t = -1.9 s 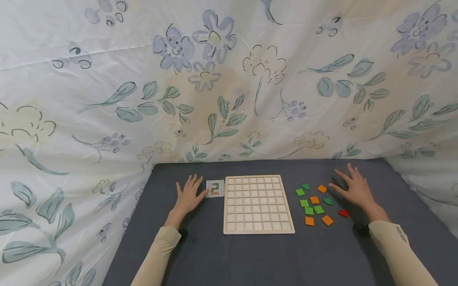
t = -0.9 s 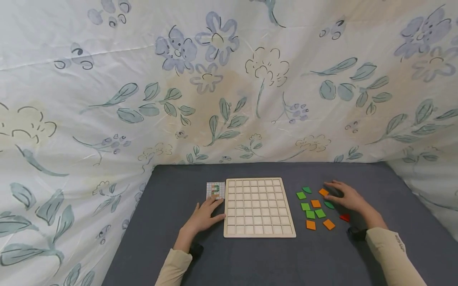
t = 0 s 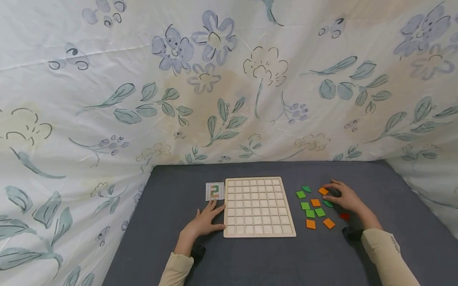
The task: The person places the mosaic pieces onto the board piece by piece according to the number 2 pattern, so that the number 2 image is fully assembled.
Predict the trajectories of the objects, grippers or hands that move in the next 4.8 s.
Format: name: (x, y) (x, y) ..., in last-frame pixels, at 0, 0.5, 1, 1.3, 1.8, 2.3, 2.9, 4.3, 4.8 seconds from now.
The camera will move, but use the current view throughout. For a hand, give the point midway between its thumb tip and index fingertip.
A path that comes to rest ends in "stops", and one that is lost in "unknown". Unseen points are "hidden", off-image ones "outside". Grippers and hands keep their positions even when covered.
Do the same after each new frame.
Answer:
orange square tile: (323, 191) (323, 191) (322, 190) (311, 185) (293, 182) (278, 185) (268, 186) (250, 187) (248, 188)
right hand: (325, 194) (326, 193) (325, 192) (315, 187) (296, 184) (281, 186) (271, 187) (253, 188) (250, 188)

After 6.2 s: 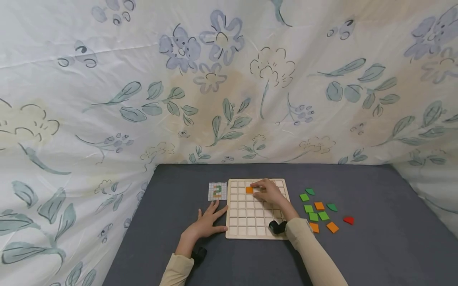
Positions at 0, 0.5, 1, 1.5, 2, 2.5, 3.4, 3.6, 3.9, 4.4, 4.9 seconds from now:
right hand: (253, 191) (258, 190) (266, 188) (277, 187) (286, 190) (296, 192) (306, 197) (307, 199) (307, 200) (306, 199) (298, 198)

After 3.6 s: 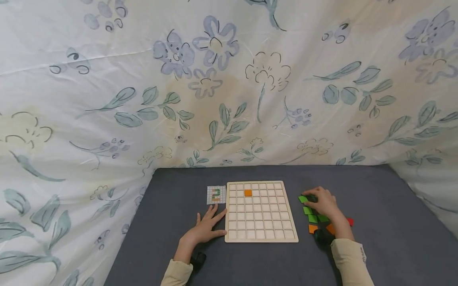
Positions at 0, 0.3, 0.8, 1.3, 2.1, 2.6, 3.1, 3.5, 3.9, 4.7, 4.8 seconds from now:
light green square tile: (303, 199) (303, 200) (302, 199) (294, 199) (278, 198) (269, 195) (262, 193) (259, 193) stops
right hand: (306, 200) (306, 201) (304, 201) (297, 200) (280, 200) (271, 197) (262, 195) stops

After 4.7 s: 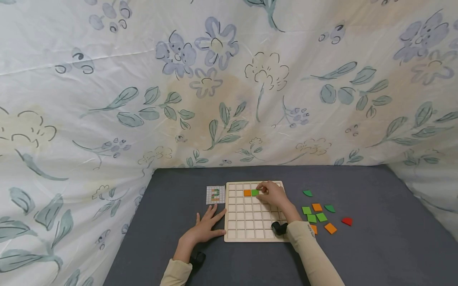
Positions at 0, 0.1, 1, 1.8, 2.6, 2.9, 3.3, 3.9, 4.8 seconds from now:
right hand: (258, 194) (259, 194) (273, 191) (292, 189) (306, 193) (311, 195) (313, 195) (314, 194) (306, 192)

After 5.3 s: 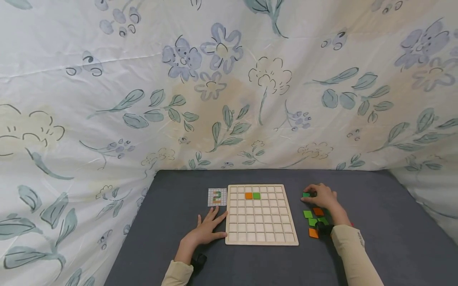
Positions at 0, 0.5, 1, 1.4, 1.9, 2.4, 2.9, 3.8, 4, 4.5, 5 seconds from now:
dark green quarter-circle tile: (306, 195) (307, 194) (308, 194) (304, 193) (297, 192) (289, 191) (280, 191) (267, 195) stops
right hand: (305, 197) (309, 196) (310, 196) (307, 194) (300, 193) (292, 191) (282, 192) (268, 196) stops

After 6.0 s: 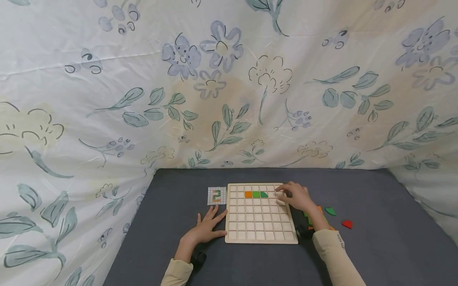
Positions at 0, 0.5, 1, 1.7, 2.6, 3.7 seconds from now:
right hand: (279, 195) (287, 199) (296, 204) (303, 211) stops

